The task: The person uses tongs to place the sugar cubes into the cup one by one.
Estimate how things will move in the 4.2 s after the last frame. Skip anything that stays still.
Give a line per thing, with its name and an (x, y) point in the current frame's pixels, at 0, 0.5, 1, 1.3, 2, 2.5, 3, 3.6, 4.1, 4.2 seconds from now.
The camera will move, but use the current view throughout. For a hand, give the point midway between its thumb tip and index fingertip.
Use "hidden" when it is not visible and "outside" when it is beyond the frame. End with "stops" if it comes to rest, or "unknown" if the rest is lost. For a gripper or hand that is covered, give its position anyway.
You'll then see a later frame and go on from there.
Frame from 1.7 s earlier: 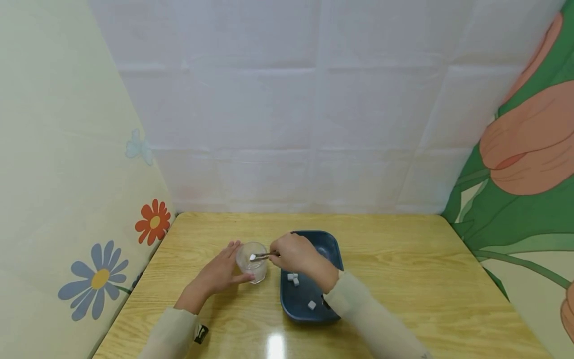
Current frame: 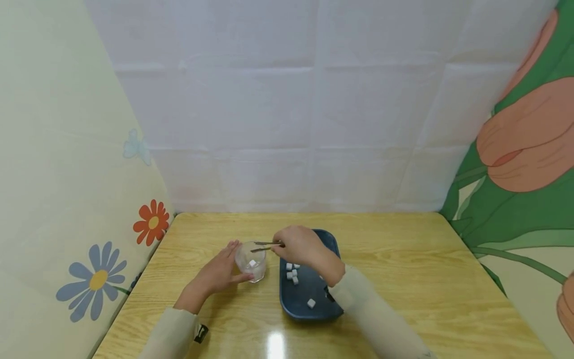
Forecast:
small metal tongs: (270, 246) (279, 242) (289, 238) (296, 238) (305, 245) (306, 252) (305, 258) stops
right hand: (273, 252) (281, 248) (293, 245) (301, 244) (310, 250) (311, 256) (309, 263) (311, 269) stops

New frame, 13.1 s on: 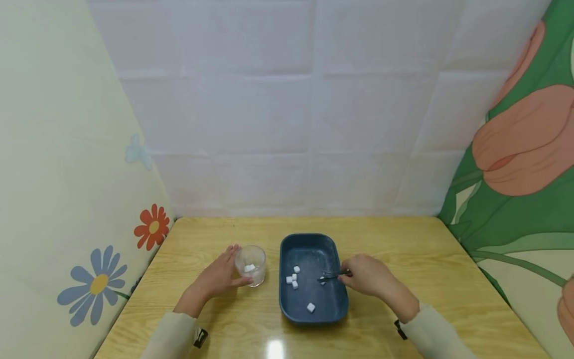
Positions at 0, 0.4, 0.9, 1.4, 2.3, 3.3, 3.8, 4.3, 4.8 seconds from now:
small metal tongs: (335, 275) (336, 277) (337, 278) (336, 277) (336, 273) (324, 258) (313, 253) (304, 249) (289, 249)
white sugar cube: (323, 279) (323, 279) (322, 280) (323, 279) (322, 274) (309, 259) (298, 253) (288, 250) (273, 250)
right hand: (344, 283) (345, 285) (344, 287) (343, 287) (346, 283) (332, 265) (320, 260) (310, 256) (295, 257)

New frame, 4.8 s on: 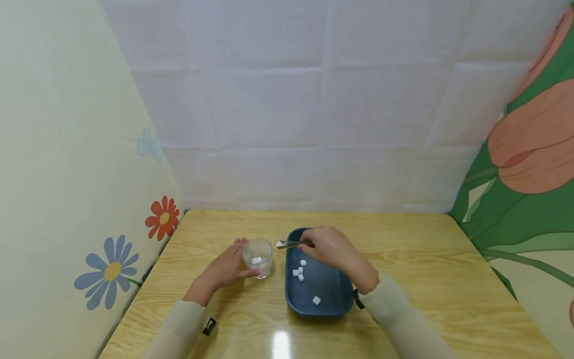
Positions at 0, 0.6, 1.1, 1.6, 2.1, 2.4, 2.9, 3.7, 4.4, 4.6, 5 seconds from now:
small metal tongs: (296, 243) (283, 245) (275, 248) (270, 251) (267, 252) (266, 253) (273, 246) (300, 241) (313, 247) (314, 250) (316, 257)
white sugar cube: (280, 244) (266, 246) (258, 249) (254, 252) (253, 255) (251, 261) stops
right hand: (301, 251) (287, 252) (280, 255) (273, 257) (271, 259) (269, 260) (277, 252) (305, 246) (320, 255) (321, 257) (322, 264)

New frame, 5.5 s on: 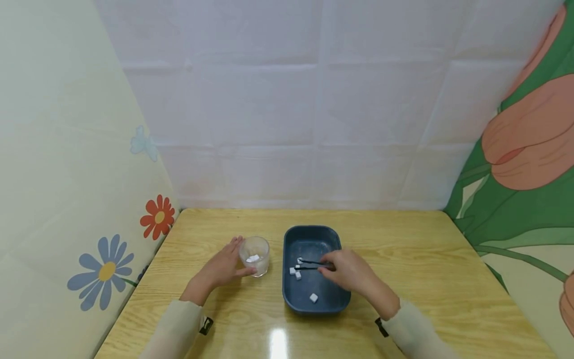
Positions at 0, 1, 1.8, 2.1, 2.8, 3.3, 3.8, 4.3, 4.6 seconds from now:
small metal tongs: (316, 265) (316, 274) (315, 274) (315, 274) (314, 261) (311, 256) (307, 251) (294, 247) (283, 248)
white sugar cube: (298, 274) (298, 274) (298, 274) (298, 273) (297, 260) (293, 254) (288, 248) (275, 245) (265, 247)
right hand: (322, 272) (321, 281) (321, 281) (321, 280) (320, 269) (318, 263) (312, 257) (299, 254) (288, 255)

